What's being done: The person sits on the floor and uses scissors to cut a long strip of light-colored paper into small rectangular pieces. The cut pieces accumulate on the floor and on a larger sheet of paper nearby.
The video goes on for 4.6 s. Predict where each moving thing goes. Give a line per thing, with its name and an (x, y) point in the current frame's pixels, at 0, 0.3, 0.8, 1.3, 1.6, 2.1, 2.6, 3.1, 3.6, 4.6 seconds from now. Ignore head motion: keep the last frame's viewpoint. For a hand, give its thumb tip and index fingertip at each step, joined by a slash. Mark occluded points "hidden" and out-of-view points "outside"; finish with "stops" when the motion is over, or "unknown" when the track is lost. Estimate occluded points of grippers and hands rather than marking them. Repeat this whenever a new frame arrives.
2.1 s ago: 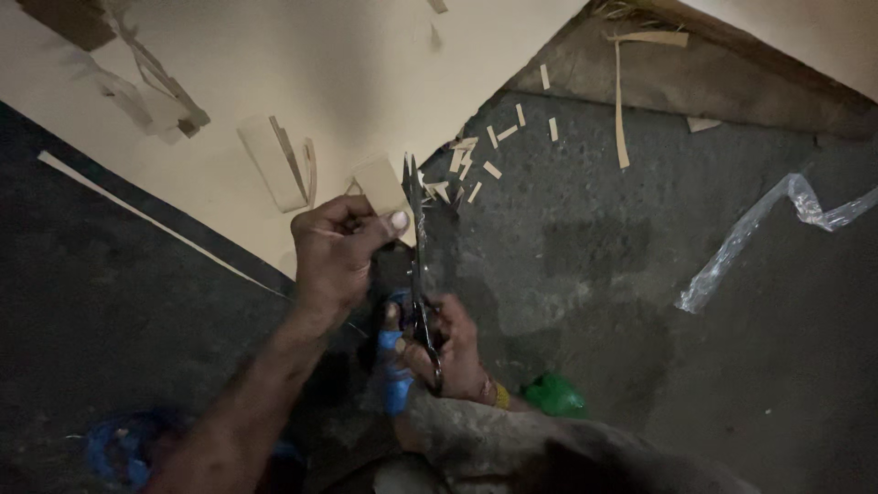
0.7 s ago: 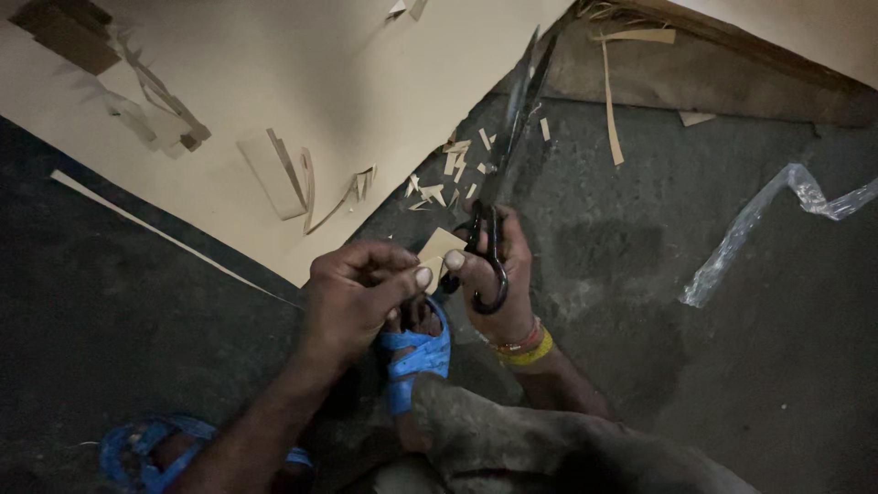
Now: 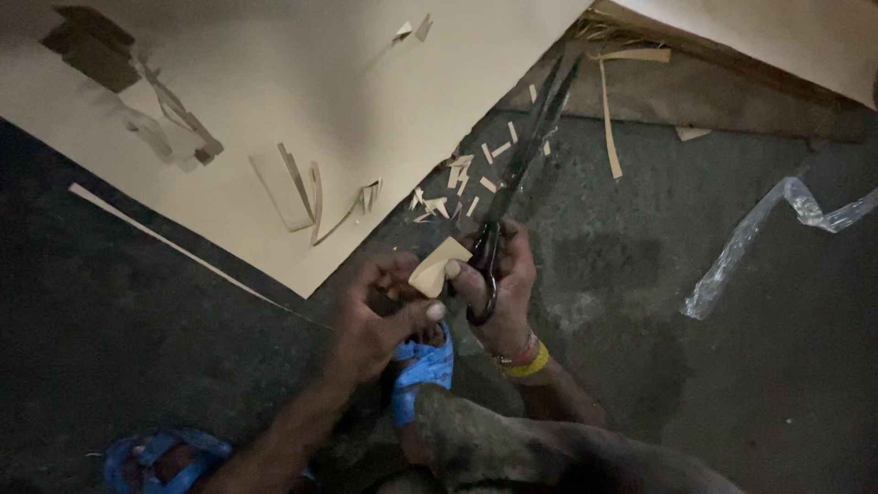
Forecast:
large black-handled scissors: (510, 189) (511, 197) (507, 205) (498, 193) (483, 195) (439, 300) (442, 293) (436, 288) (474, 258) (487, 202)
folded tan paper strip: (438, 268) (439, 267) (438, 280) (436, 267) (426, 261) (393, 244) (402, 250) (401, 256) (413, 263) (440, 279)
left hand: (433, 300)/(415, 267) (435, 289)/(416, 295) (429, 293)/(402, 301) (419, 283)/(409, 278) (422, 269)/(430, 270) (392, 245)/(399, 238) (402, 253)/(412, 251) (406, 259)/(414, 256) (410, 265)/(417, 257) (409, 279)/(425, 264)
right hand: (454, 262)/(482, 221) (457, 267)/(484, 224) (449, 284)/(487, 228) (451, 274)/(482, 222) (445, 270)/(479, 225) (437, 400)/(439, 323) (430, 381)/(445, 319) (425, 373)/(435, 331) (440, 322)/(457, 276) (485, 273)/(466, 245)

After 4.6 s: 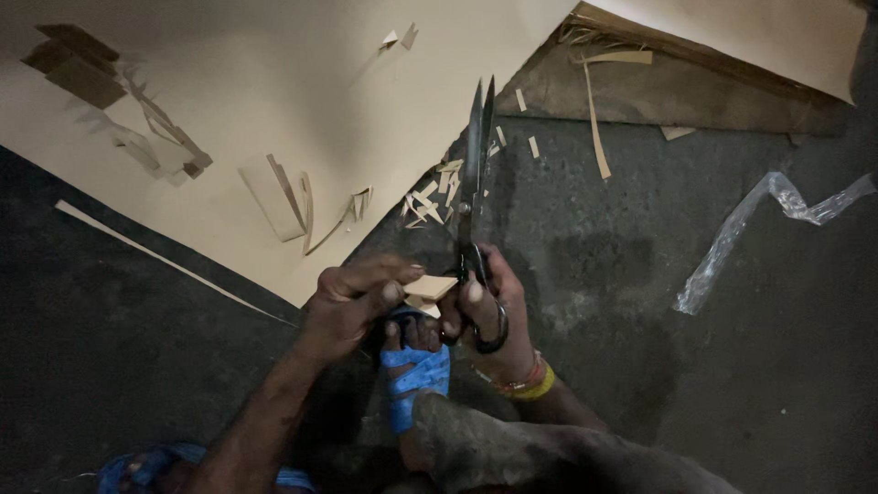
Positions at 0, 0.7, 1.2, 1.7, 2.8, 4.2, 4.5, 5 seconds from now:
large black-handled scissors: (469, 213) (460, 224) (459, 224) (475, 217) (477, 221) (405, 291) (403, 289) (410, 299)
folded tan paper strip: (428, 290) (424, 298) (419, 293) (418, 266) (401, 257) (325, 209) (327, 211) (298, 184)
left hand: (398, 291)/(414, 275) (400, 296)/(415, 280) (386, 273)/(405, 262) (406, 293)/(406, 279) (418, 300)/(419, 273) (376, 256)/(366, 234) (378, 254)/(367, 230) (347, 242)/(317, 230)
right hand: (470, 282)/(452, 255) (447, 301)/(442, 266) (431, 295)/(441, 260) (430, 293)/(464, 246) (434, 294)/(463, 250) (394, 380)/(405, 306) (395, 372)/(400, 316) (405, 387)/(405, 312)

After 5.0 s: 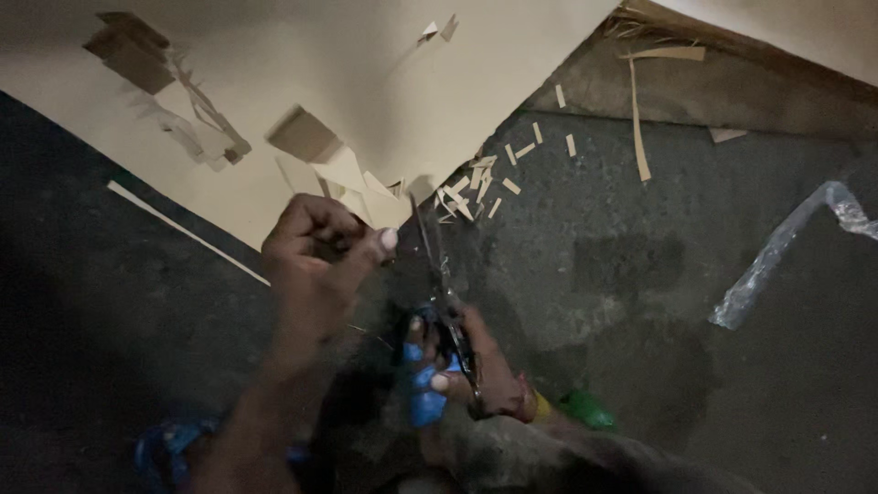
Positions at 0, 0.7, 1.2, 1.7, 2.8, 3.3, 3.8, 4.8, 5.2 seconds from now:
large black-handled scissors: (442, 291) (420, 281) (420, 286) (453, 266) (533, 181) (544, 197) (503, 212) (502, 217) (515, 220)
folded tan paper strip: (340, 167) (419, 182) (409, 169) (212, 80) (249, 104) stops
folded tan paper strip: (298, 178) (298, 178) (298, 178) (298, 178) (448, 353) (467, 301) (457, 294) (432, 269) (458, 273)
left hand: (383, 229)/(354, 214) (388, 247)/(391, 229) (384, 243)/(383, 230) (234, 171)/(205, 143) (402, 317)/(441, 298) (450, 292)/(456, 296) (446, 284)/(449, 274) (430, 270)/(443, 250) (446, 287)/(448, 272)
right hand: (430, 380)/(434, 303) (416, 377)/(416, 314) (417, 386)/(413, 311) (444, 354)/(440, 283) (447, 283)/(503, 210) (462, 265)/(525, 225) (452, 269)/(501, 234) (455, 290)/(472, 251) (468, 289)/(487, 246)

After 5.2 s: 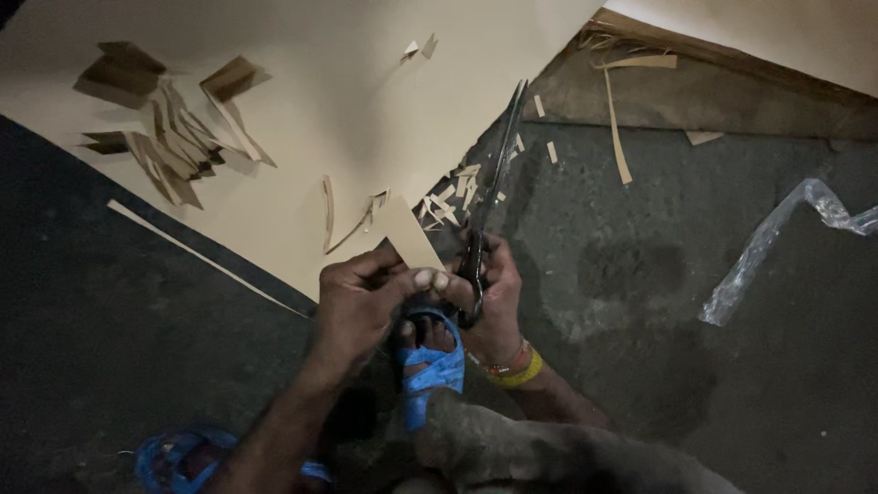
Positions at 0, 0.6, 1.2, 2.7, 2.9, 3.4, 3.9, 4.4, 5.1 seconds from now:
large black-handled scissors: (484, 209) (426, 288) (416, 283) (430, 269) (464, 213) (425, 248) (453, 273) (421, 298) (428, 294)
folded tan paper strip: (410, 240) (349, 197) (360, 201) (366, 225) (389, 239) (416, 292) (372, 224) (358, 222) (370, 226)
left hand: (422, 275)/(425, 261) (369, 223)/(366, 216) (383, 229)/(377, 227) (389, 244)/(386, 239) (410, 264)/(408, 258) (423, 313)/(431, 279) (398, 251)/(394, 253) (393, 245)/(381, 260) (396, 247)/(393, 248)
right hand: (444, 275)/(462, 236) (427, 381)/(430, 313) (405, 370)/(424, 302) (439, 313)/(426, 297) (428, 283)/(447, 241) (451, 306)/(421, 284) (457, 320)/(441, 302) (406, 382)/(413, 326) (410, 379)/(422, 331)

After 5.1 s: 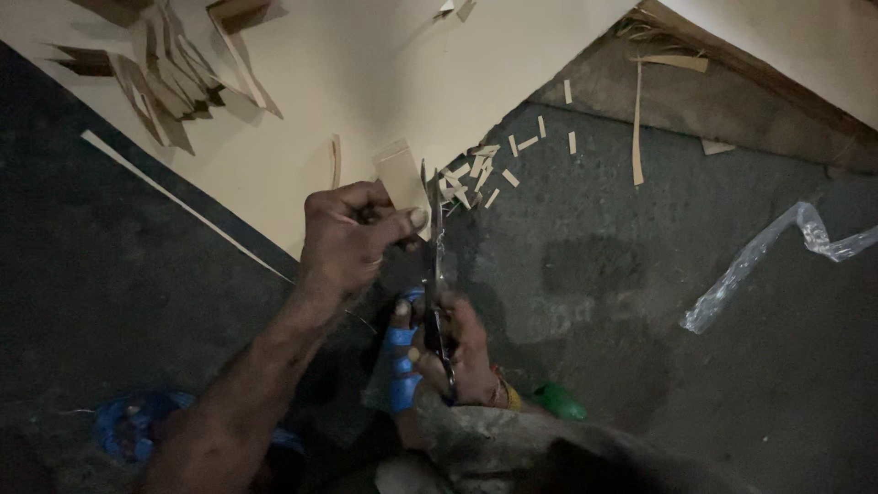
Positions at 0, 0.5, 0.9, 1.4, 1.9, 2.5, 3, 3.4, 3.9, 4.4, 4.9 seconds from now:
large black-handled scissors: (436, 268) (434, 267) (505, 224) (536, 157) (540, 161) (534, 170) (535, 175) (548, 186) (528, 192) (528, 176) (518, 187)
folded tan paper strip: (403, 187) (407, 195) (427, 231) (456, 261) (462, 254) (464, 244) (463, 242) (465, 243) (462, 261) (464, 255) (448, 225)
left hand: (417, 213)/(412, 214) (423, 221)/(418, 219) (433, 259)/(420, 259) (432, 294)/(451, 241) (436, 287)/(453, 271) (446, 261)/(429, 254) (452, 269)/(432, 242) (460, 267)/(437, 262) (455, 273)/(425, 274) (458, 272)/(423, 272) (441, 234)/(448, 229)
right hand: (408, 351)/(423, 304) (408, 342)/(421, 298) (469, 292)/(481, 236) (476, 234)/(510, 189) (483, 239)/(507, 197) (483, 246)/(499, 204) (477, 245)/(507, 203) (484, 248)/(519, 205) (475, 267)/(509, 214) (477, 258)/(505, 203) (473, 269)/(500, 224)

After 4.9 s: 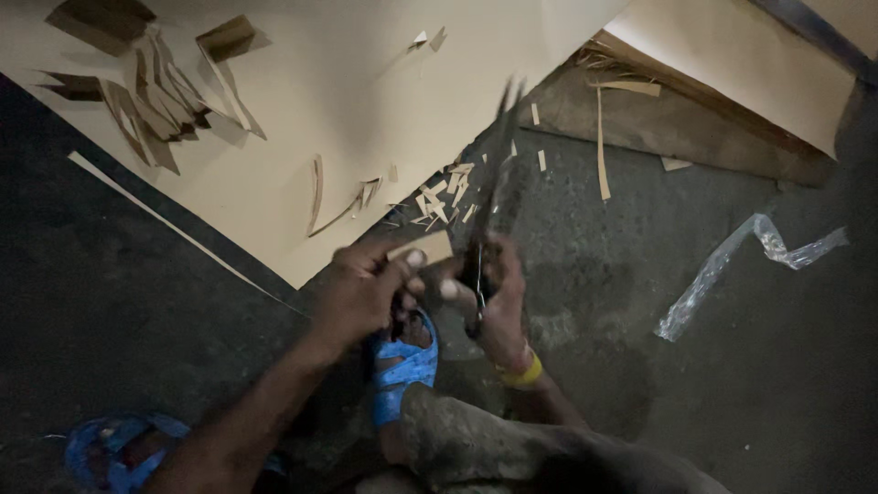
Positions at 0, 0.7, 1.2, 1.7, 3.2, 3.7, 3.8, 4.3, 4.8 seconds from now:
large black-handled scissors: (487, 213) (438, 296) (437, 292) (428, 290) (488, 214) (448, 227) (437, 226) (489, 213) (484, 225)
folded tan paper strip: (423, 250) (406, 250) (410, 251) (407, 259) (437, 284) (432, 305) (432, 304) (426, 259) (400, 252)
left hand: (416, 259)/(422, 254) (409, 248)/(417, 252) (411, 251)/(419, 253) (410, 256)/(416, 256) (407, 268)/(426, 271) (406, 293)/(421, 277) (403, 295)/(418, 280) (398, 271)/(396, 250) (406, 309)/(416, 291)
right hand: (448, 291)/(472, 248) (419, 379)/(434, 323) (417, 373)/(444, 325) (431, 341)/(422, 333) (476, 273)/(463, 254) (440, 296)/(437, 268) (439, 290)/(431, 263) (438, 277)/(472, 239) (435, 288)/(464, 249)

